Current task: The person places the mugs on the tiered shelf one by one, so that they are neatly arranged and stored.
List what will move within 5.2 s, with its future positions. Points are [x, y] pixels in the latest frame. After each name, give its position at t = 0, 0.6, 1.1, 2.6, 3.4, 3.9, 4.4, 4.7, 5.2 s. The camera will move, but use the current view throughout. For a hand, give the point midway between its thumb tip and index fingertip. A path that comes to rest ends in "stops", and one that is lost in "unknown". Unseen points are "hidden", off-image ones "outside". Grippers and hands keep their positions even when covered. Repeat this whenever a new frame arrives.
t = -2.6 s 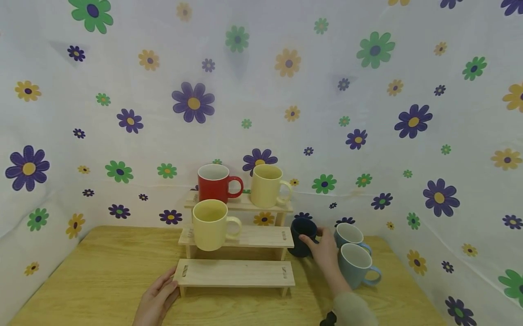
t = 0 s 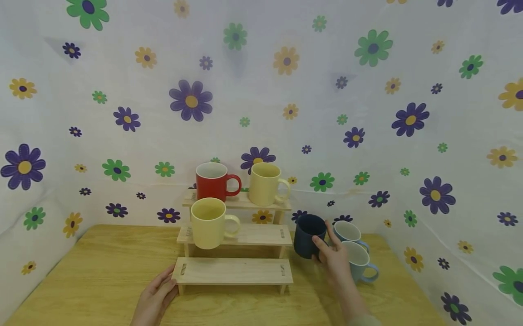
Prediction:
dark blue mug: [309, 236] [306, 234] [275, 231] [263, 223] stops
right hand: [320, 226] [318, 223] [289, 219] [278, 209] [280, 217] [293, 233] [318, 246] [334, 249] [353, 250]

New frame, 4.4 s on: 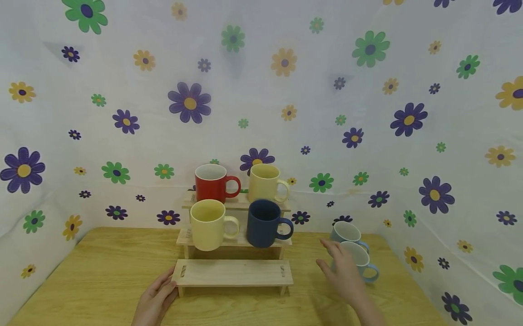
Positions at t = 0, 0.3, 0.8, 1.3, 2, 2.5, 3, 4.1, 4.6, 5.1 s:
light blue mug: [353, 260] [353, 260] [349, 264] [349, 264] [349, 264] [348, 266] [348, 267] [343, 264] [320, 258] [271, 266]
right hand: [317, 247] [334, 250] [352, 250] [356, 252] [357, 252] [359, 256] [358, 258] [354, 254] [332, 249] [287, 254]

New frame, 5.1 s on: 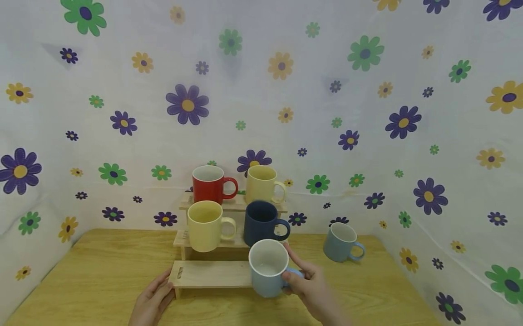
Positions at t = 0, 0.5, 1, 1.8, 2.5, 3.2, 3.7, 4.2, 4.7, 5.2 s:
light blue mug: [268, 267] [233, 266] [211, 268] [201, 271] stops
right hand: [284, 255] [250, 254] [228, 255] [220, 257] [222, 256] [225, 258] [239, 262] [276, 263] [316, 251] [342, 236]

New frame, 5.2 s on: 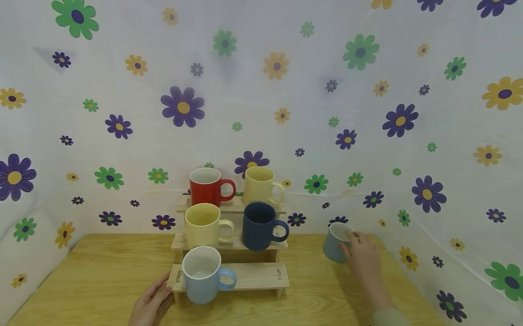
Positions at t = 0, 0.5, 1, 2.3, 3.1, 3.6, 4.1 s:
light blue mug: [337, 242] [338, 242] [339, 242] [327, 256] [325, 260] [316, 266] [312, 262]
right hand: [341, 236] [349, 234] [348, 235] [337, 247] [335, 253] [325, 254] [325, 256]

